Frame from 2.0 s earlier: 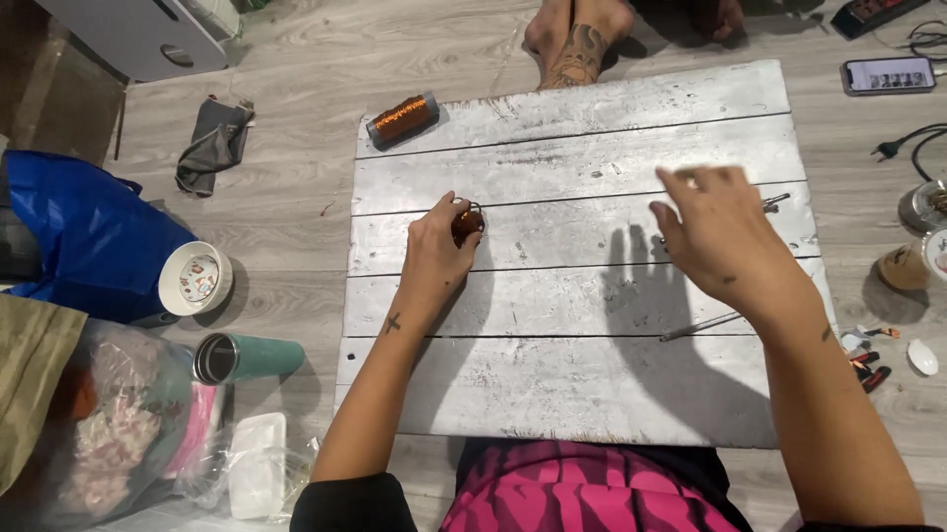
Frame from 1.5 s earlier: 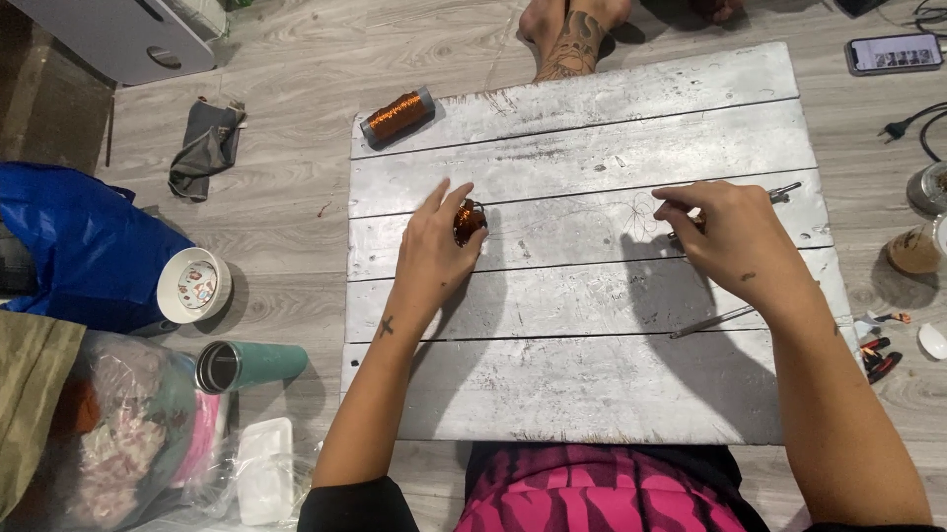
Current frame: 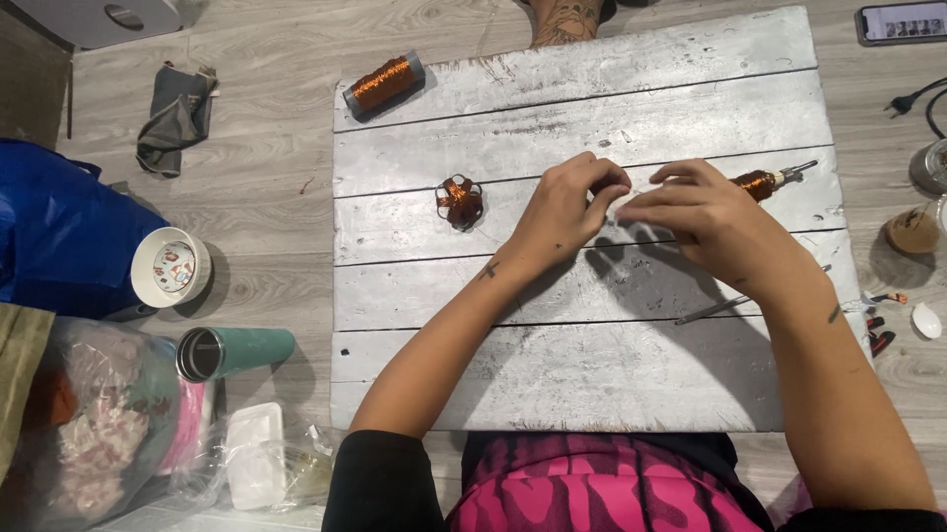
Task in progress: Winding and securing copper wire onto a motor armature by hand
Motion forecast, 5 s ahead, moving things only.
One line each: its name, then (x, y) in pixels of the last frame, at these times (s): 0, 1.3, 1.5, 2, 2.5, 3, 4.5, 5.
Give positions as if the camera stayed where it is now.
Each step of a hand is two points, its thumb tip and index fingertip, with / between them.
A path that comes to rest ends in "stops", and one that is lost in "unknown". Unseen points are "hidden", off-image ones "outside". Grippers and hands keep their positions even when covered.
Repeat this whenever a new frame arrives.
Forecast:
left hand: (624, 189)/(625, 193) (636, 215)/(629, 175) (629, 207)/(622, 172) (631, 199)/(609, 186) (628, 193)/(618, 182) (622, 197)/(624, 182) (626, 195)/(619, 190) (622, 196)/(618, 188)
right hand: (642, 244)/(621, 217) (654, 188)/(647, 182) (656, 185)/(651, 180) (636, 193)/(644, 193) (642, 187)/(642, 190) (629, 205)/(624, 201) (638, 197)/(637, 186) (637, 192)/(637, 188)

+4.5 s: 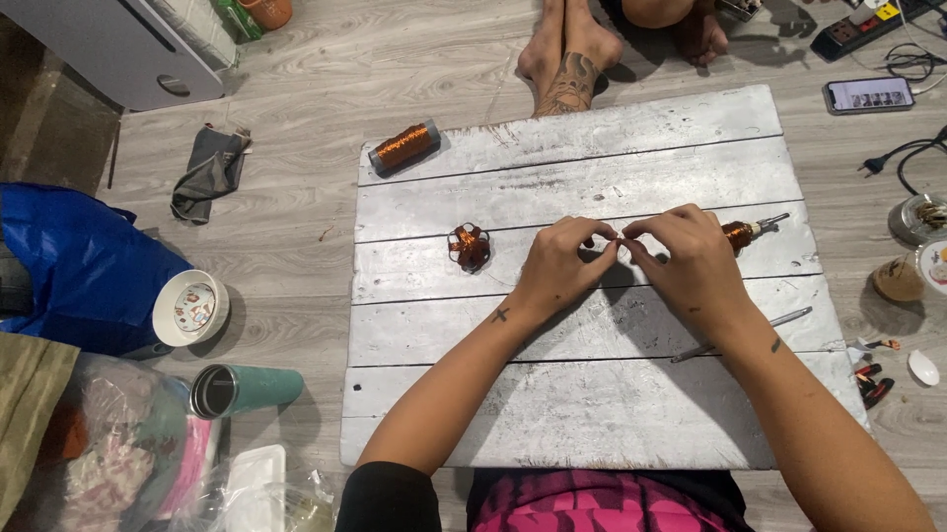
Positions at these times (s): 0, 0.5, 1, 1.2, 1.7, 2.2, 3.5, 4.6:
left hand: (618, 241)/(612, 237) (614, 242)/(611, 235) (608, 231)/(605, 228) (611, 229)/(609, 225) (605, 221)/(604, 213) (603, 224)/(604, 209) (606, 243)/(603, 234) (613, 249)/(615, 237)
right hand: (628, 243)/(627, 233) (627, 239)/(627, 235) (620, 249)/(620, 246) (619, 248)/(619, 242) (617, 235)/(615, 235) (612, 235)/(614, 234) (625, 220)/(621, 221) (636, 228)/(628, 229)

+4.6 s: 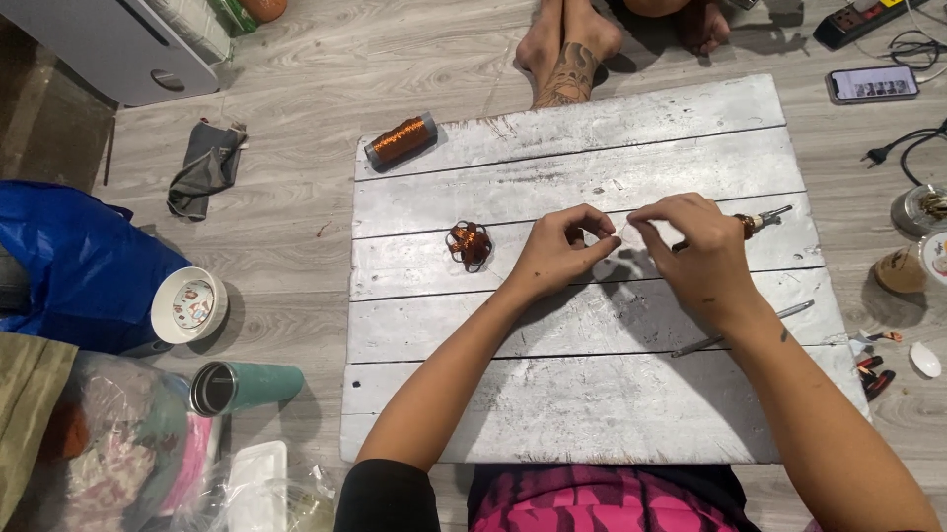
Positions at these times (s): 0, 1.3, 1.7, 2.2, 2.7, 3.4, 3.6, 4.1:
thin copper wire strand: (623, 229) (615, 229) (615, 225) (620, 230) (621, 235) (616, 239) (601, 239) (599, 227)
left hand: (613, 243)/(614, 231) (605, 221)/(607, 216) (605, 215)/(608, 211) (608, 235)/(608, 214) (601, 238)/(613, 229) (600, 240)/(611, 236) (585, 229)/(587, 215) (586, 211)/(577, 202)
right hand: (636, 221)/(628, 222) (617, 243)/(612, 207) (621, 240)/(615, 206) (621, 236)/(618, 197) (634, 232)/(634, 219) (624, 236)/(631, 234) (617, 239)/(612, 237) (598, 250)/(595, 235)

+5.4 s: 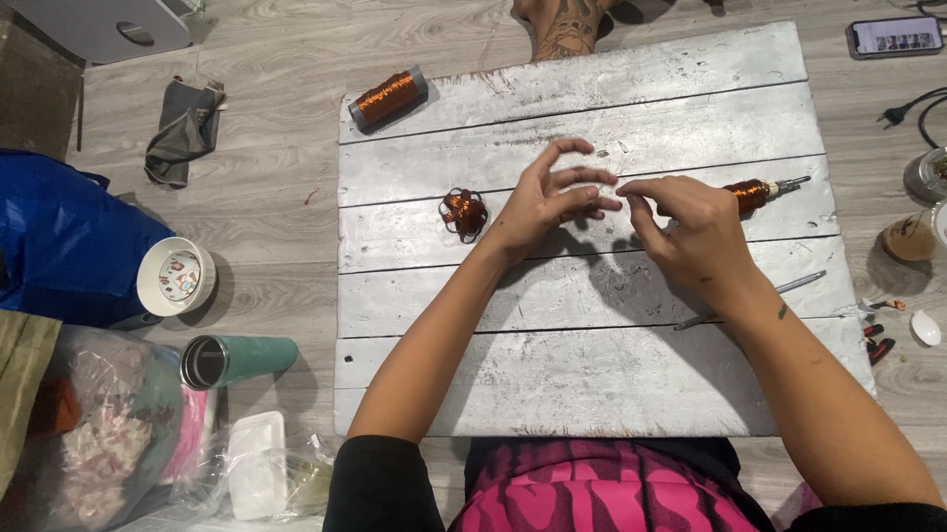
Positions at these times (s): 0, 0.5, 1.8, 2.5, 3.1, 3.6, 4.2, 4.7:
thin copper wire strand: (613, 197) (605, 188) (607, 170) (610, 178) (630, 192) (639, 203) (616, 196) (597, 175)
left hand: (598, 192)/(594, 149) (596, 184)/(602, 182) (599, 189)/(574, 166) (601, 181)/(607, 164) (613, 198)/(629, 191) (623, 209)/(634, 209) (606, 187)/(615, 189) (597, 166)/(604, 157)
right hand: (630, 193)/(621, 192) (623, 201)/(611, 200) (612, 201)/(612, 197) (618, 192)/(611, 191) (636, 180)/(635, 171) (646, 198)/(643, 178) (636, 203)/(624, 212) (598, 196)/(596, 183)

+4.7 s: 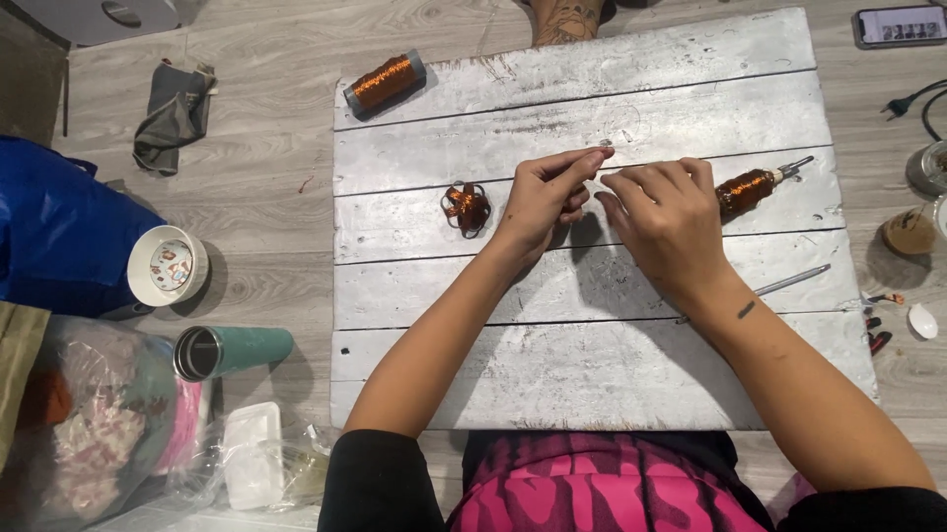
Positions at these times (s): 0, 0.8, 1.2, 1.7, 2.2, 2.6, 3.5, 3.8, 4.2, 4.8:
thin copper wire strand: (604, 166) (608, 165) (612, 170) (624, 182) (621, 179) (626, 183) (647, 196) (639, 177) (634, 188) (638, 211)
left hand: (604, 156)/(610, 147) (603, 160)/(604, 155) (608, 171)/(611, 168) (622, 190)/(619, 180) (617, 185)/(616, 177) (618, 189)/(619, 185) (632, 234)/(634, 227) (614, 200)/(617, 185) (619, 195)/(611, 203) (637, 236)/(641, 231)
right hand: (604, 187)/(603, 175) (622, 175)/(618, 170) (627, 170)/(619, 169) (641, 188)/(626, 175) (633, 190)/(621, 172) (634, 185)/(633, 177) (671, 166)/(660, 163) (668, 168)/(658, 159) (656, 180)/(653, 174) (655, 199)/(642, 192)

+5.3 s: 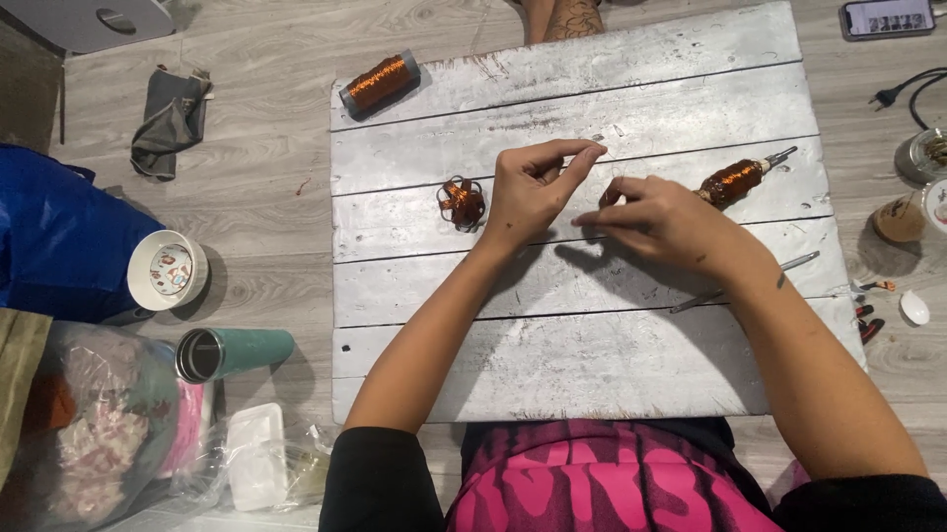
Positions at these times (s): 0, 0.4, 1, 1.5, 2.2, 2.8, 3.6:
round copper-wound motor armature: (462, 202) (462, 202) (462, 202) (462, 202) (456, 197) (276, 88) outside
thin copper wire strand: (592, 185) (607, 184) (688, 100) hidden hidden (394, 137) (307, 94)
left hand: (599, 160)/(607, 150) (574, 137)/(577, 140) (503, 105)/(513, 106) (591, 167)/(589, 160) (483, 202)/(448, 188) (319, 93)/(279, 64) outside
right hand: (602, 227)/(586, 225) (639, 248)/(628, 258) outside/(928, 110) (761, 137)/(892, 45) (517, 230)/(514, 223) (492, 161)/(475, 181) (468, 177)/(463, 189)

